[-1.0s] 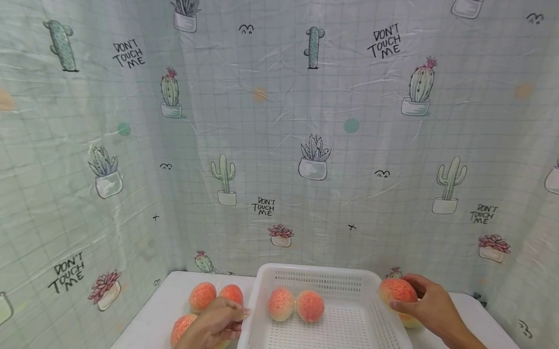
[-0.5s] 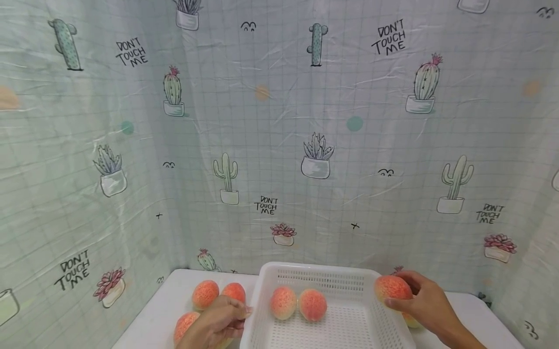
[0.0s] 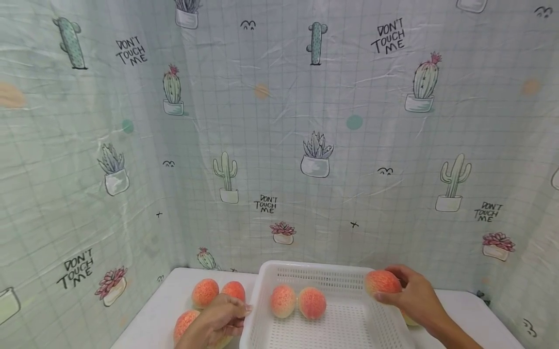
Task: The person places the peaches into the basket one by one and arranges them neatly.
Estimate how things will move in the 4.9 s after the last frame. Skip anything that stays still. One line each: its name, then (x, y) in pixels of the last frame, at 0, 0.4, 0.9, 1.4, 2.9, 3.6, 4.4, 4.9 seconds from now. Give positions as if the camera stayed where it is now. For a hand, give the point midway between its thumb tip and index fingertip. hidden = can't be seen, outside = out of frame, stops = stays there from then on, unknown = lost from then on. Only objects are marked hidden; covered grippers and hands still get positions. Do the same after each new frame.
pink and yellow peach: (383, 285) (377, 282) (369, 282) (357, 281) (344, 285) (342, 291) stops
right hand: (378, 284) (372, 282) (365, 283) (354, 282) (342, 287) (338, 293) stops

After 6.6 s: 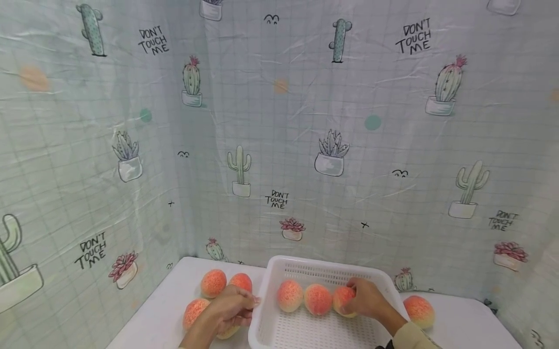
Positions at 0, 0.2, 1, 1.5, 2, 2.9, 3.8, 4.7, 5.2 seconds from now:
pink and yellow peach: (418, 311) (418, 311) (418, 311) (418, 311) (419, 311) (419, 311) (427, 302) (417, 295) (402, 295)
right hand: (343, 302) (348, 299) (384, 277) (413, 289) unknown

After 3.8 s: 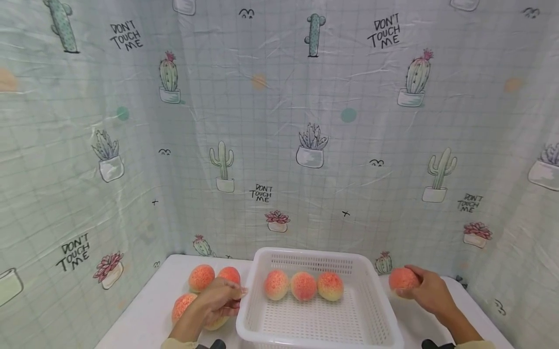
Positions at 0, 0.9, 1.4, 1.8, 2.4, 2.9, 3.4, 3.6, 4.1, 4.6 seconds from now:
pink and yellow peach: (404, 282) (393, 277) (380, 277) (369, 279) (350, 281) (346, 281) (349, 283) (349, 284) (349, 287) (349, 293)
right hand: (400, 279) (389, 272) (377, 273) (365, 277) (346, 283) (341, 283) (344, 283) (345, 285) (344, 291) (344, 296)

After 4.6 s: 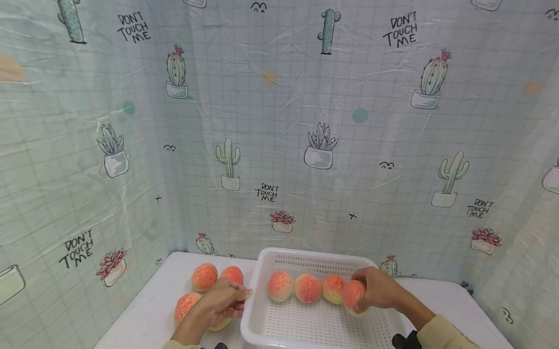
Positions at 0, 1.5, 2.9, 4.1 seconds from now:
pink and yellow peach: (355, 297) (355, 309) (358, 312) (358, 312)
left hand: (249, 297) (249, 298) (244, 288) (195, 304)
right hand: (351, 300) (351, 312) (383, 291) (387, 299)

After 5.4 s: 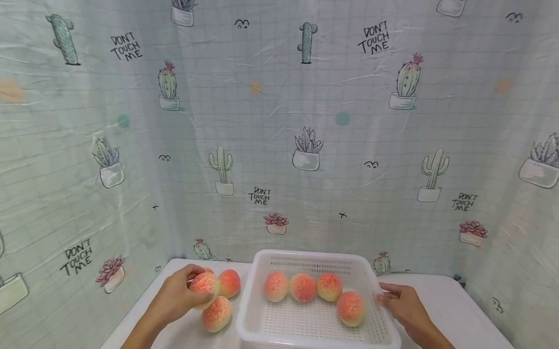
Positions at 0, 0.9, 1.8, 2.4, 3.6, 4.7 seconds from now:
pink and yellow peach: (204, 289) (264, 278) (306, 285) (316, 297) (317, 308) (317, 307)
left hand: (208, 287) (268, 278) (310, 285) (319, 297) (319, 302) (223, 290)

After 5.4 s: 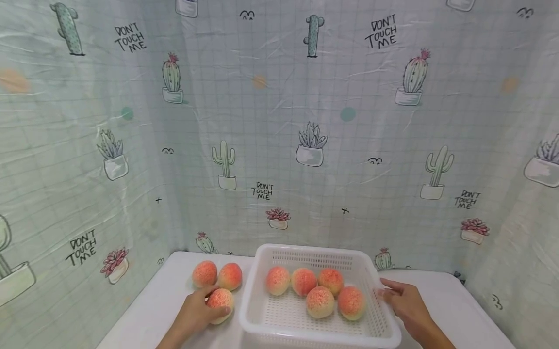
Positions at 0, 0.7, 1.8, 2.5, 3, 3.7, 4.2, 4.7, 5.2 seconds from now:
pink and yellow peach: (219, 305) (219, 292) (251, 276) (277, 277) (286, 282) (290, 292) (289, 299) (286, 303) (285, 302)
left hand: (222, 300) (220, 289) (256, 274) (281, 276) (289, 281) (291, 292) (290, 299) (287, 296) (248, 262)

